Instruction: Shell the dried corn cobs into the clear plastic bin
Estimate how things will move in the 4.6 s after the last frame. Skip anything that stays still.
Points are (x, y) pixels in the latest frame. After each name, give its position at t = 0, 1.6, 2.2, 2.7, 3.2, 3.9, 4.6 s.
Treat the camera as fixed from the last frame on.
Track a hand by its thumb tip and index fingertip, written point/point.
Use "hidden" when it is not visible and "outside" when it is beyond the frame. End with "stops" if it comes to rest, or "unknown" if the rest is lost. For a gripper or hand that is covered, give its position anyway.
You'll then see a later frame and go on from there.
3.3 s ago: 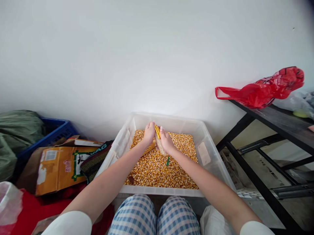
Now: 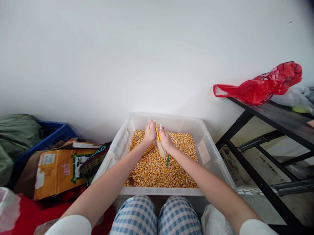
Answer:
partly shelled corn cob: (159, 140) (155, 130) (157, 137) (161, 127) (161, 128) (173, 134) (166, 128)
left hand: (154, 122)/(157, 126) (149, 119)/(155, 124) (149, 118)/(155, 122) (167, 132)/(167, 126) (166, 133)/(167, 131) (169, 139)/(167, 136) (168, 133)/(163, 128)
right hand: (160, 127)/(154, 131) (155, 130)/(153, 128) (158, 128)/(153, 132) (170, 119)/(166, 122) (169, 120)/(166, 117) (190, 122)/(181, 125) (176, 117)/(170, 118)

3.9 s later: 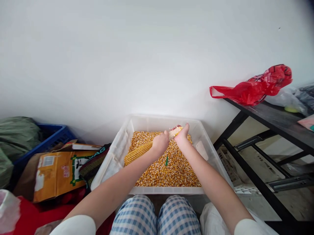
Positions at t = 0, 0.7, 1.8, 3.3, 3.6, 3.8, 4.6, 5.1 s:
partly shelled corn cob: (171, 134) (164, 129) (161, 126) hidden hidden outside hidden hidden
full yellow corn cob: (139, 151) (139, 151) (139, 151) (139, 151) (139, 151) (139, 151) (145, 147) (156, 123)
left hand: (167, 139)/(166, 136) (166, 134)/(162, 129) (160, 132)/(158, 128) unknown
right hand: (188, 123)/(179, 126) (174, 118)/(168, 119) (166, 123)/(167, 119) (167, 157)/(174, 162) (166, 158)/(173, 161) (167, 159)/(172, 158) (163, 162)/(167, 163) (168, 161)/(168, 162)

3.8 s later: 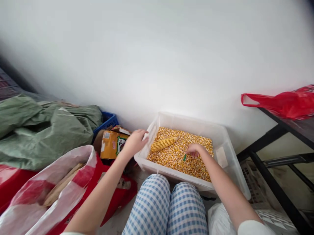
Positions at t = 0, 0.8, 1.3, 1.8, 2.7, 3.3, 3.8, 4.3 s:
full yellow corn cob: (163, 144) (168, 139) (181, 121) (177, 123) (173, 117) (177, 118) (178, 119) hidden
green-handled screwdriver: (185, 157) (185, 157) (186, 156) (187, 146) (189, 121) (192, 122) (193, 124) (195, 122)
left hand: (148, 138)/(148, 135) (174, 140)/(171, 137) (178, 113)/(185, 115) (171, 116)/(180, 118) (171, 109)/(177, 113) (177, 111)/(184, 115) (178, 112)/(186, 115) unknown
right hand: (185, 153)/(190, 154) (181, 155)/(185, 157) (186, 156)/(186, 157) unknown

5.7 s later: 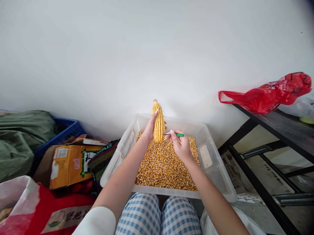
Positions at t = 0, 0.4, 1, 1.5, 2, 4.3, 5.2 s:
full yellow corn cob: (158, 121) (159, 122) (158, 124) (159, 123) (160, 122) (157, 129) (152, 126)
green-handled screwdriver: (176, 134) (173, 136) (171, 137) (176, 133) (175, 134) outside (166, 133)
left hand: (157, 112)/(164, 118) (159, 113)/(164, 120) (160, 115)/(163, 121) (161, 114)/(165, 121) (164, 116)/(165, 118) (152, 119)/(161, 122) (145, 118)/(153, 121)
right hand: (172, 134)/(168, 134) (170, 136)/(166, 138) (167, 138)/(163, 139) (173, 132)/(168, 138) (172, 132)/(167, 138) outside (161, 132)/(160, 134)

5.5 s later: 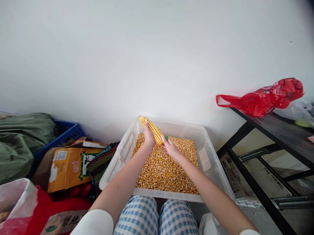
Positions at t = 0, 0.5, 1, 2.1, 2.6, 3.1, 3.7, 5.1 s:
green-handled screwdriver: (166, 138) (167, 139) (169, 137) (171, 137) (178, 131) (174, 133) (173, 135) (169, 141)
right hand: (162, 138)/(160, 139) (163, 138)/(160, 139) (166, 136)/(162, 136) (170, 134)/(165, 137) (178, 128)/(170, 133) (172, 130)/(166, 136) (170, 132)/(165, 138) (164, 140)/(161, 146)

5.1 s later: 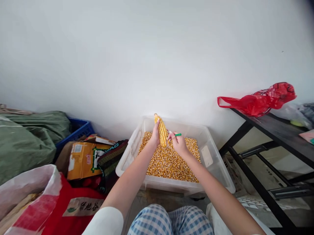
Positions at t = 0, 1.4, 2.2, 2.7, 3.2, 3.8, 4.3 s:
full yellow corn cob: (161, 131) (166, 133) (167, 135) (165, 134) (165, 134) (165, 134) (169, 134)
green-handled screwdriver: (176, 135) (179, 140) (181, 140) (179, 138) (179, 135) (180, 140) (185, 137)
left hand: (158, 121)/(167, 126) (164, 124)/(171, 130) stops
right hand: (172, 134)/(169, 139) (181, 137)/(177, 141) (178, 137)/(175, 142) (177, 136)/(173, 141) (179, 132)/(173, 138) (180, 138)/(176, 141) (183, 135)/(179, 140)

